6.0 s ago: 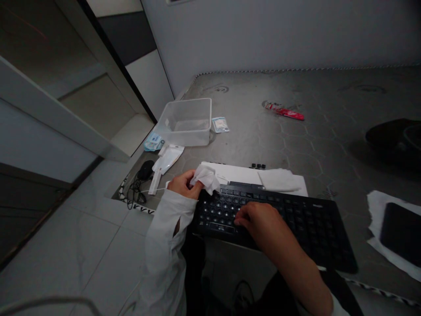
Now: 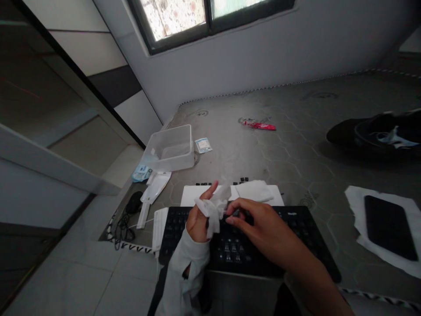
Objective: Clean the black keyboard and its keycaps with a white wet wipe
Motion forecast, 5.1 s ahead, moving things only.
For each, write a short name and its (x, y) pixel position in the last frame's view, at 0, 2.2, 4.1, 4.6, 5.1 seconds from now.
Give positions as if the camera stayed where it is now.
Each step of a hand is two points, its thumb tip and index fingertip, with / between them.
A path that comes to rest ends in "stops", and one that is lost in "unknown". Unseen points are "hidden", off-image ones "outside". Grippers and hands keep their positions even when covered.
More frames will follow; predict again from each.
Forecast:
white wet wipe: hidden (219, 217) (215, 228) stops
right hand: (228, 218)/(227, 218) (228, 206)/(221, 205) (223, 211)/(219, 211) (216, 225)/(213, 210) (224, 214)/(213, 213)

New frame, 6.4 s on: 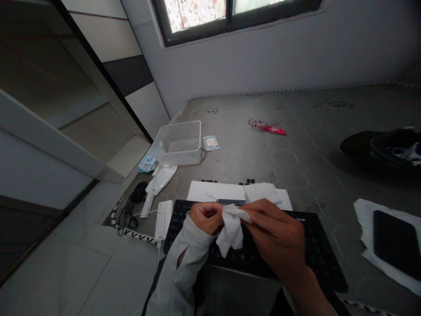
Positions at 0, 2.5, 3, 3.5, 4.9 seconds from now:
white wet wipe: (231, 228) (227, 219) (230, 219) (226, 226) (244, 222)
left hand: (236, 217)/(226, 217) (231, 206)/(229, 204) (232, 205)/(231, 205) unknown

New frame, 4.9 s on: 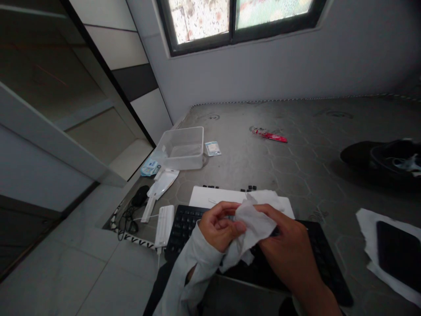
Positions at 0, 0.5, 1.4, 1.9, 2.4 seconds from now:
white wet wipe: (249, 229) (240, 223) (235, 220) (232, 214) (230, 214)
left hand: (248, 225)/(241, 207) (240, 216)/(236, 213) (233, 212)/(239, 203) (235, 213)/(234, 201) (232, 212)/(234, 202)

